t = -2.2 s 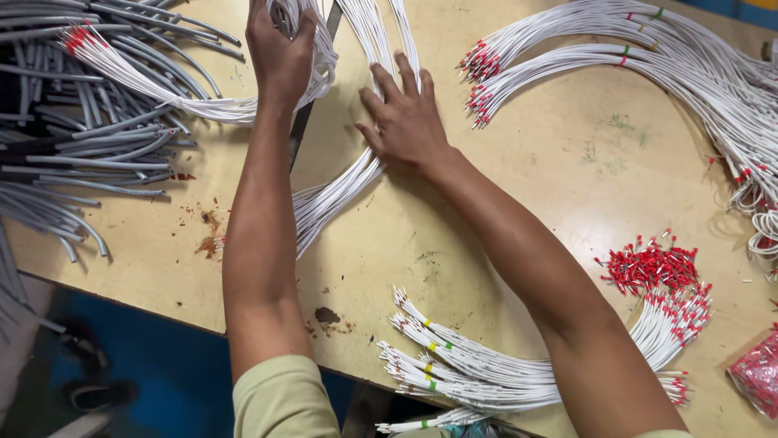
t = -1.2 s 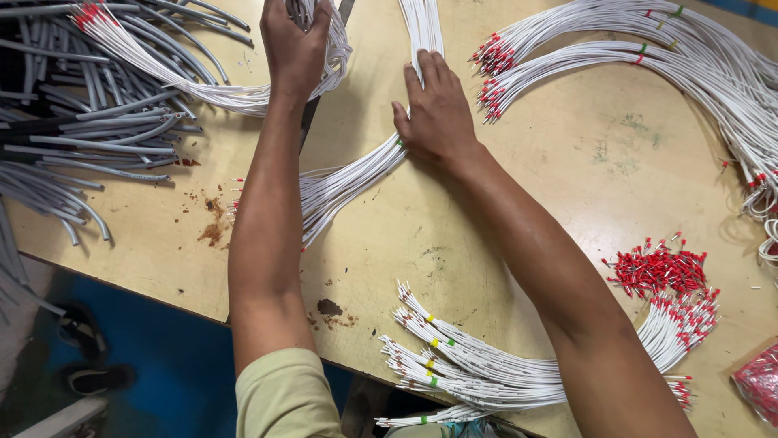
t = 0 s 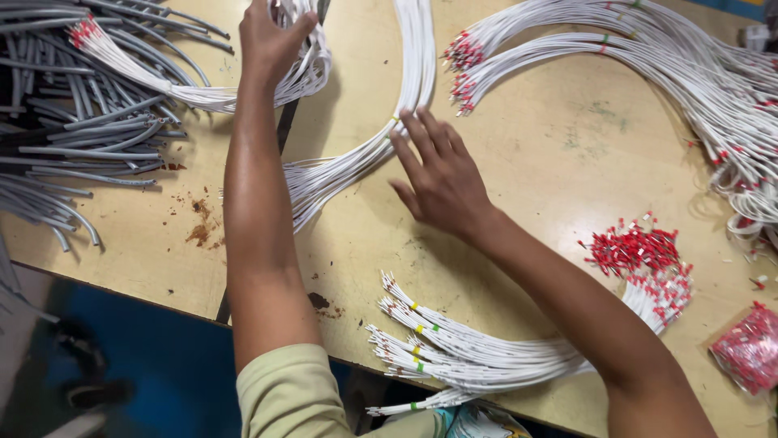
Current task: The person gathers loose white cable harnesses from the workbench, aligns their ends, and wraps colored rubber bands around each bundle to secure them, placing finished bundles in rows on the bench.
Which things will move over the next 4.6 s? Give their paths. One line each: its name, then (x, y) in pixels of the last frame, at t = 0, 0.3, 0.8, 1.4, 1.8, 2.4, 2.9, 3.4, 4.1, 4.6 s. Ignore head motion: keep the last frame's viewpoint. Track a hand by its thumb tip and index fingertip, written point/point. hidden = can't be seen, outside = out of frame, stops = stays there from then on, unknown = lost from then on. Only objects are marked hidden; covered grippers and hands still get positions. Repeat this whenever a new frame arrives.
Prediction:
looped white cable bundle with red tips: (301, 75) (307, 139) stops
thin white cable bundle with green band: (504, 386) (504, 386) (504, 386) (496, 394) (507, 370) (515, 386) (652, 429) outside (503, 405) (501, 408)
white cable bundle with yellow and green bands: (517, 352) (517, 352) (517, 352) (524, 384) (546, 376) outside stops
white cable bundle with yellow band: (513, 363) (513, 363) (513, 363) (526, 398) (552, 394) outside stops
white cable bundle with yellow band: (511, 374) (511, 374) (511, 374) (526, 410) (552, 407) outside stops
left hand: (314, 15)/(286, 7) (283, 52)/(249, 23) (489, 422)/(508, 403) outside/(517, 421) (462, 416)/(506, 388) outside outside outside outside (505, 435)/(508, 427)
right hand: (396, 183)/(400, 131) (527, 318)/(538, 273) outside outside/(622, 420) (604, 426)/(628, 398) (593, 437)/(622, 412) outside outside outside/(686, 436) outside

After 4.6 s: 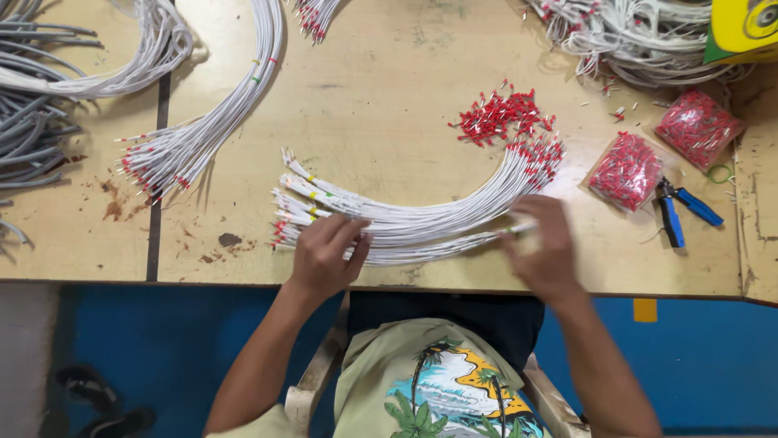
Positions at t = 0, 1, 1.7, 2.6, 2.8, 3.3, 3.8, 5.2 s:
thin white cable bundle with green band: (411, 257) (407, 255) (407, 255) (410, 252) (363, 250) (393, 251) hidden hidden
white cable bundle with yellow and green bands: (423, 213) (413, 209) (412, 251) (393, 189) (394, 201) (387, 217) (393, 209) (389, 207)
white cable bundle with yellow band: (423, 223) (405, 220) (438, 293) (395, 203) (393, 213) (384, 227) (392, 223) hidden
white cable bundle with yellow band: (421, 234) (400, 231) (449, 325) (393, 216) (389, 224) (382, 239) (387, 233) hidden
left hand: (368, 233)/(366, 224) (330, 261)/(315, 206) (350, 278)/(319, 153) (458, 178)/(473, 130) (468, 202)/(479, 172) (499, 246)/(494, 194) (490, 218)/(496, 198) (491, 221)/(488, 217)
right hand: (499, 235)/(513, 209) (415, 234)/(416, 211) (473, 253)/(537, 194) (566, 226)/(544, 206) (570, 228)/(552, 207) (568, 218)/(569, 200) (578, 213)/(586, 183) (531, 204)/(514, 213)

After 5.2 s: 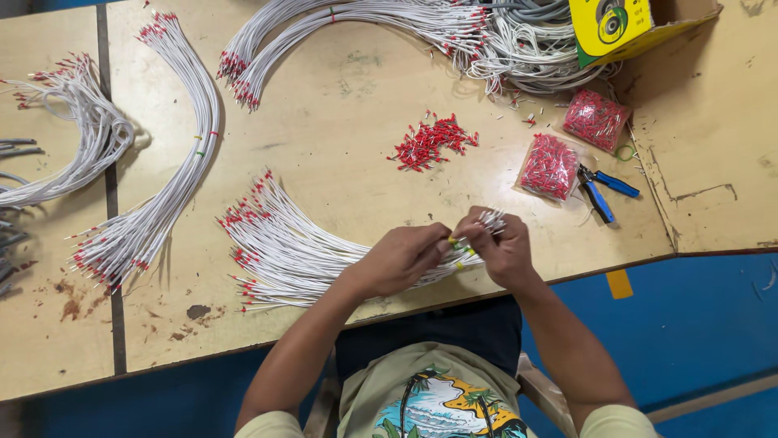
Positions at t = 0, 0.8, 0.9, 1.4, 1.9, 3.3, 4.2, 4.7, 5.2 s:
white cable bundle with yellow and green bands: (355, 255) (404, 239) (430, 213) (472, 146) (488, 164) (508, 171) (357, 212) stops
white cable bundle with red and green bands: hidden hidden hidden (369, 277) (369, 277) (369, 277) (340, 260) (357, 254) (366, 263)
left hand: (445, 248)/(443, 245) (470, 237)/(463, 182) (472, 208)/(468, 173) (443, 175)/(447, 149) (450, 173)/(475, 97) (416, 208)/(399, 197) (432, 242)/(434, 232) (438, 250)/(437, 228) (404, 270)/(402, 254)
right hand: (472, 227)/(462, 237) (525, 146)/(510, 167) (556, 104)/(535, 133) outside outside/(603, 40) (765, 65)/(720, 115) (469, 245)/(467, 228) (485, 234)/(496, 225) (477, 240)/(468, 247)

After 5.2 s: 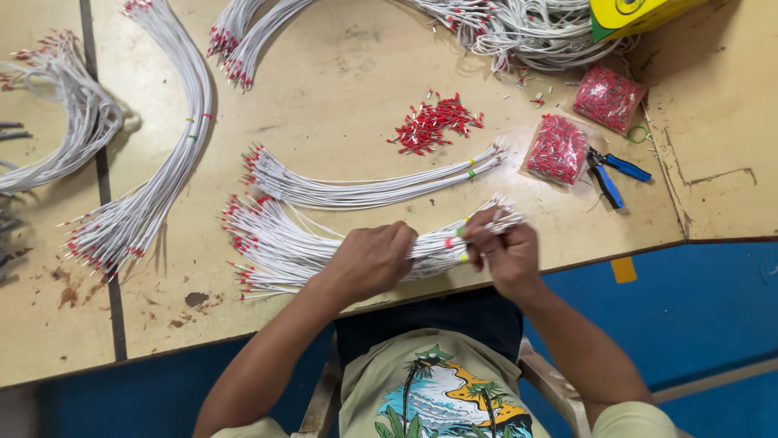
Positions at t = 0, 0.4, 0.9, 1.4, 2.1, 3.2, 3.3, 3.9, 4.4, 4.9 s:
white cable bundle with red and green bands: (365, 255) (441, 223) (494, 202) (540, 243) (544, 187) (569, 183) (552, 173) (528, 172) (522, 140) (579, 115)
left hand: (405, 260)/(403, 244) (319, 245)/(324, 224) (462, 219)/(454, 175) (517, 152)/(521, 111) (518, 152)/(524, 139) (562, 106)/(567, 78) (565, 108)/(568, 79) (594, 132)/(586, 98) (561, 121)/(567, 101) (459, 177)/(449, 174)
right hand: (482, 230)/(472, 237) (657, 171)/(618, 191) outside/(648, 9) outside outside outside/(694, 27) outside/(688, 13) outside/(670, 16) outside outside

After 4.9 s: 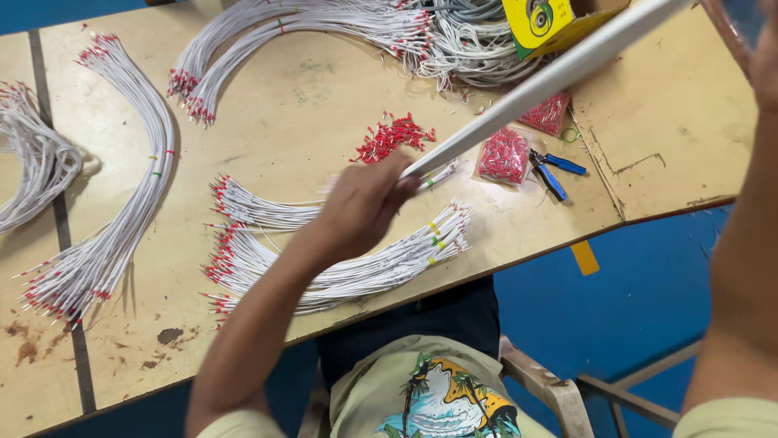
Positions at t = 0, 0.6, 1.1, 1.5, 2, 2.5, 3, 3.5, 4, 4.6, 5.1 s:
white cable bundle with red and green bands: (498, 116) (344, 206) (328, 206) stops
white cable bundle with yellow band: (346, 270) (346, 270) (338, 261) (351, 250) (331, 239) (211, 291) (435, 198) (446, 197) (433, 194) (505, 154) (433, 186)
left hand: (417, 180)/(409, 179) (281, 228)/(278, 209) (431, 242)/(424, 224) (418, 230)/(414, 218) (352, 246)/(347, 237) (368, 242)/(358, 174) (415, 206)/(424, 180) (459, 205)/(459, 181) (468, 198)/(466, 185) (359, 239)/(369, 189) (463, 193)/(466, 173)
right hand: outside/(692, 15) (458, 163)/(454, 161) (454, 210)/(453, 193) (455, 215)/(447, 191) (419, 169)/(412, 180) (444, 109)/(441, 124) (520, 104)/(510, 113) (498, 155)/(496, 161) (506, 150)/(500, 157) (732, 6)/(682, 62) (619, 12)/(591, 41)

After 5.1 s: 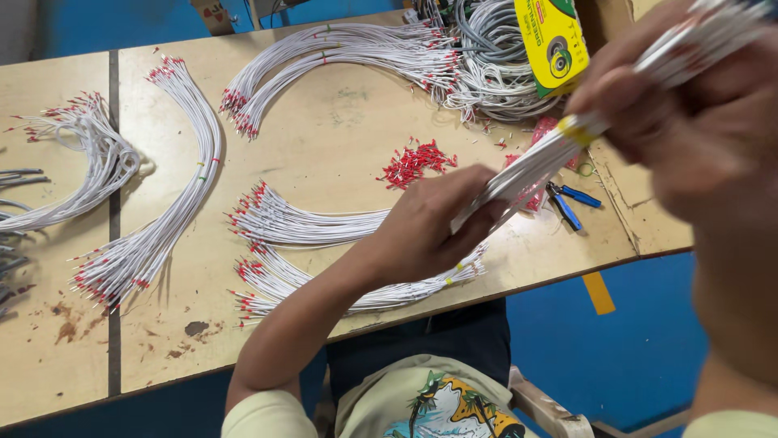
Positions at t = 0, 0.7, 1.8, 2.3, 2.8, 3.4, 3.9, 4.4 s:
white cable bundle with yellow band: (492, 197) (496, 200) (365, 228) stops
white cable bundle with yellow band: (374, 293) (374, 293) (374, 293) (360, 271) (356, 273) (373, 257) (457, 187) (470, 204)
left hand: (492, 217)/(496, 200) (494, 237)/(501, 201) (363, 265)/(357, 231) (423, 271)/(428, 247) (416, 262)/(415, 261) (416, 261)/(404, 253) (378, 271)/(383, 225) (473, 221)/(475, 213)
right hand: (637, 75)/(612, 96) (637, 79)/(625, 103) (485, 210)/(490, 201) (497, 236)/(493, 233) (444, 244)/(434, 237) (460, 211)/(453, 215) (598, 66)/(581, 90) (558, 123)/(548, 142)

